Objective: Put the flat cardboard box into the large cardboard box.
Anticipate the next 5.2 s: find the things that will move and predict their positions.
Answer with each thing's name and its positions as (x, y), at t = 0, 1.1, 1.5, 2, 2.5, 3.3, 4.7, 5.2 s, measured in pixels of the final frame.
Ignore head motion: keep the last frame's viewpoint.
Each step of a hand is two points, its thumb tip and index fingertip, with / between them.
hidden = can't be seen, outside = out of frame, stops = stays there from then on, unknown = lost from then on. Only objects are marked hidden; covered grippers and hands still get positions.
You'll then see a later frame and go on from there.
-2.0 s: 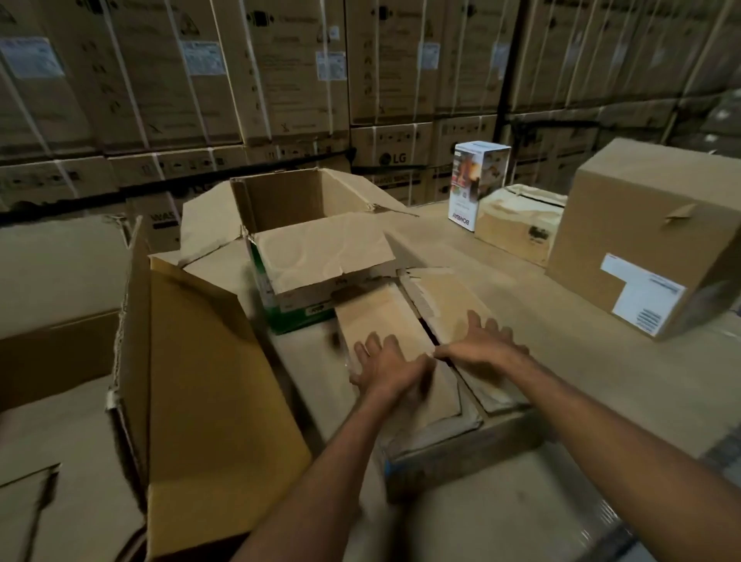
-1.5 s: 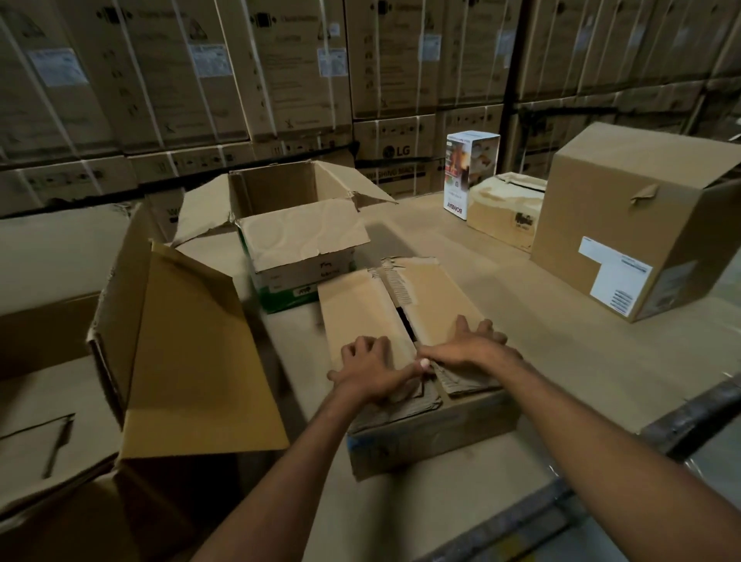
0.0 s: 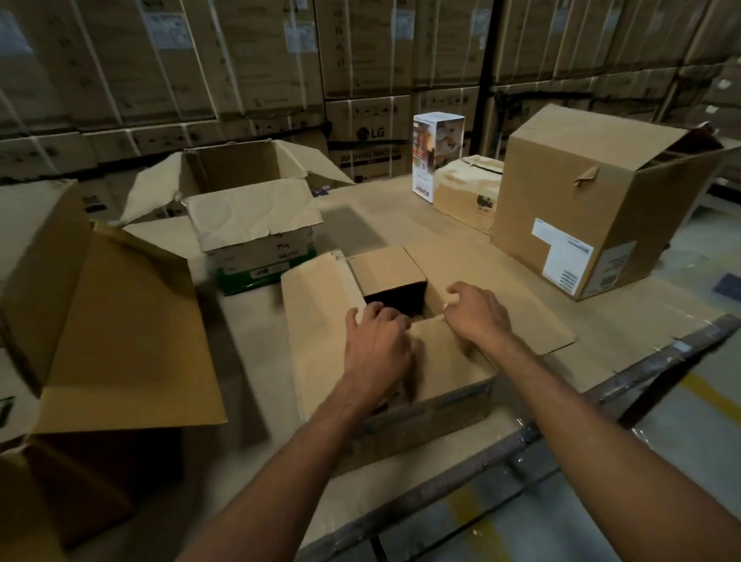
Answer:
flat cardboard box with blue print: (399, 348) (402, 344) (385, 353) (381, 337) (204, 152) outside outside outside
left hand: (409, 336)/(405, 323) (376, 313)/(356, 302) (352, 336)/(326, 330) (330, 320)/(293, 320) (80, 109)/(54, 115) outside outside outside
right hand: (450, 307)/(457, 295) (487, 273)/(498, 260) (401, 312)/(420, 308) (406, 292)/(443, 296) (250, 85)/(327, 112) outside outside outside

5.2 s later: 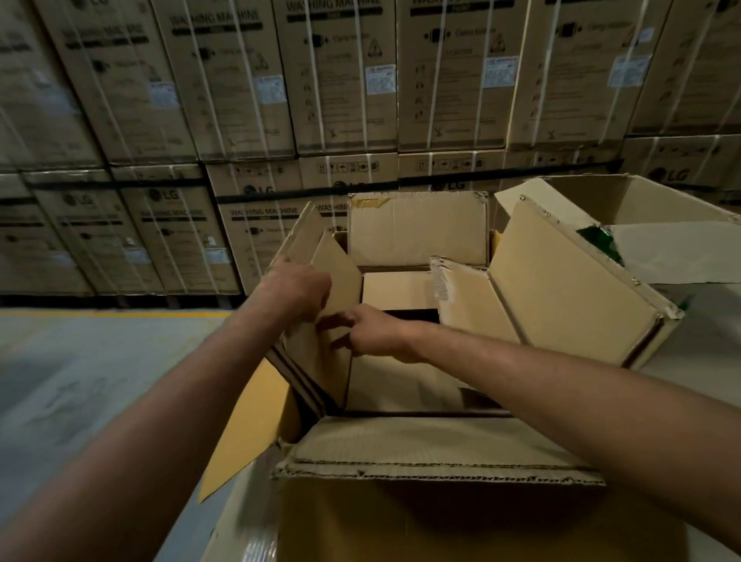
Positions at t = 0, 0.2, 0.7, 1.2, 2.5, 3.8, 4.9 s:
flat cardboard box with blue print: (405, 348) (409, 345) (425, 337) (426, 341) (422, 355) (428, 345) (400, 329)
left hand: (324, 311)/(325, 304) (336, 319)/(341, 309) (506, 376)/(534, 327) (453, 353)/(450, 348) (415, 333)/(405, 293) (484, 232)/(479, 224) (643, 212)/(610, 221)
right hand: (351, 343)/(319, 327) (380, 353)/(370, 351) (522, 317)/(516, 306) (488, 350)/(479, 346) (447, 320)/(441, 291) (518, 234)/(512, 234) (716, 218)/(729, 212)

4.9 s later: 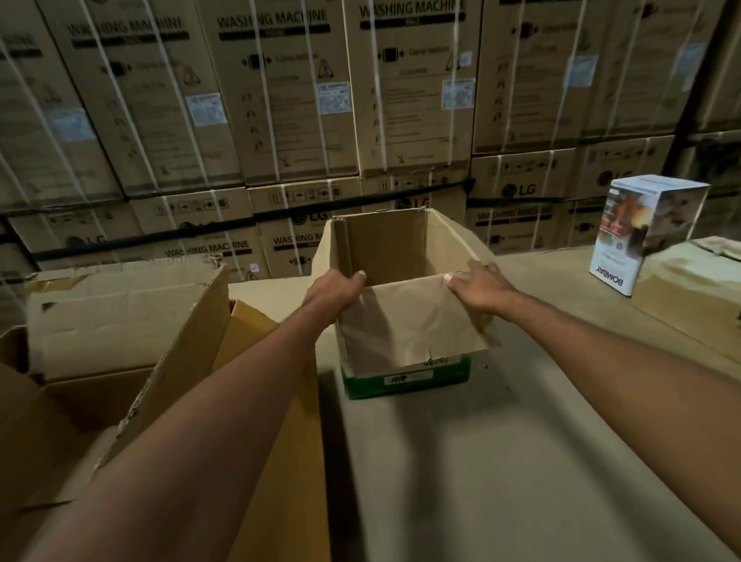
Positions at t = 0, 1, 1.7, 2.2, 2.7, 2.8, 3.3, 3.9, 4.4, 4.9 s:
flat cardboard box with blue print: (87, 423) (87, 423) (87, 423) (87, 423) (87, 423) (87, 423) (87, 423) (87, 423) (65, 509) (65, 508)
green and white open cardboard box: (403, 301) (406, 224) outside outside outside outside outside outside outside outside
left hand: (363, 275)/(342, 285) (296, 224)/(290, 210) outside unknown
right hand: (449, 272)/(473, 260) (518, 210)/(513, 205) outside/(18, 5) unknown

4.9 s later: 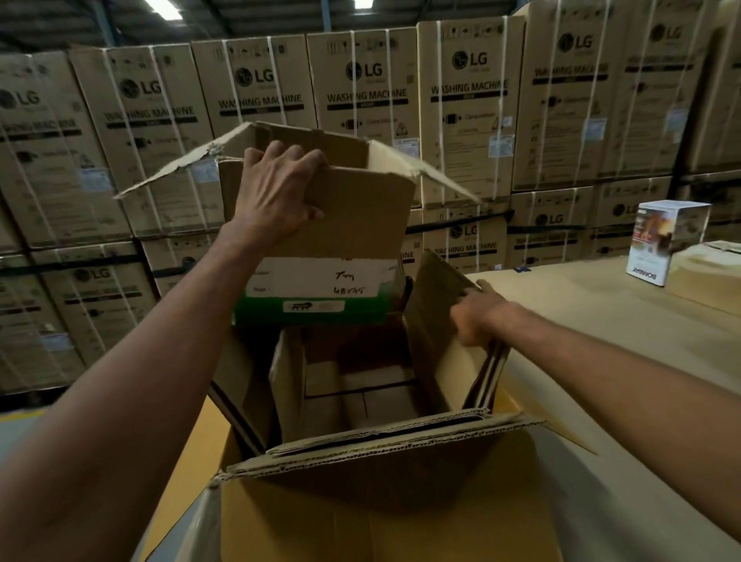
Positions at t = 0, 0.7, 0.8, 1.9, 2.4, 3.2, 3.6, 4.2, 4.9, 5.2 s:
flat cardboard box with blue print: (365, 377) (353, 393) (355, 392) (373, 430) (373, 430) (373, 430) (373, 430) (373, 430) (373, 430) hidden
green and white open cardboard box: (318, 226) (343, 254) (347, 253) (359, 339) (353, 335) (359, 340) (357, 340) (357, 339) (359, 335) (362, 348)
left hand: (320, 212)/(317, 160) (352, 254)/(358, 208) (359, 245)/(362, 200) (355, 292)/(351, 263) (342, 306)/(333, 277) (369, 346)/(365, 349) (348, 343)/(344, 357) (279, 388)/(332, 330) (299, 341)/(312, 324) (267, 376)/(310, 366)
right hand: (460, 334)/(461, 335) (449, 369)/(444, 360) (443, 362)/(442, 357) (440, 299)/(426, 310) (425, 312)/(423, 315) (422, 365)/(423, 343) (397, 361)/(414, 343) (437, 356)/(405, 331) (455, 317)/(421, 299) (464, 333)/(438, 338)

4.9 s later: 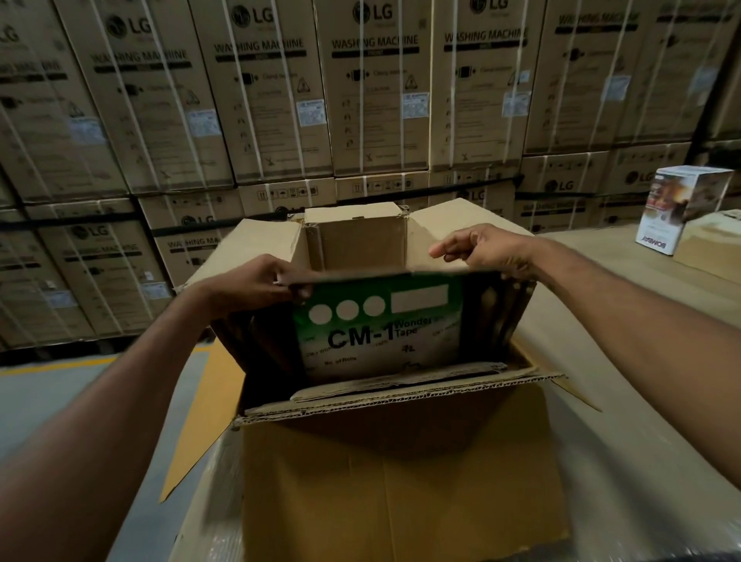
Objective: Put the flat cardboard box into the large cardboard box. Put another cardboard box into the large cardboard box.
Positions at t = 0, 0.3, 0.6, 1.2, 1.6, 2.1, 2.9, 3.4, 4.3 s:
green and white open cardboard box: (373, 290) (376, 303) (379, 300) (365, 317) (377, 328) (376, 317) (323, 289) (323, 289) hidden
left hand: (314, 292)/(326, 277) (281, 327)/(324, 319) (333, 277)/(344, 271) (292, 266)/(286, 241) (306, 275)/(315, 243) (321, 266)/(322, 233) (614, 283)/(598, 252) outside outside
right hand: (471, 274)/(437, 255) (481, 290)/(454, 295) (415, 272)/(407, 268) (311, 298)/(302, 294) (410, 249)/(402, 240) (403, 252)/(401, 244) (628, 297)/(617, 283) outside outside

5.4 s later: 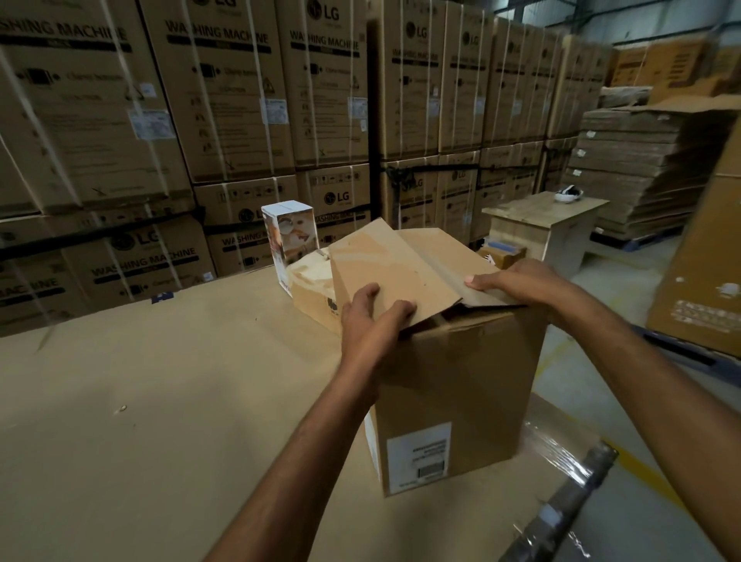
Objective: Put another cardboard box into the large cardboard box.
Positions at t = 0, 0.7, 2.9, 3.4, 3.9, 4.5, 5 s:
tall brown cardboard box with white labels: (440, 359) (270, 467) hidden hidden hidden hidden hidden
left hand: (411, 298)/(377, 280) (152, 421)/(132, 399) unknown
right hand: (457, 280)/(501, 277) (282, 389)/(310, 371) unknown

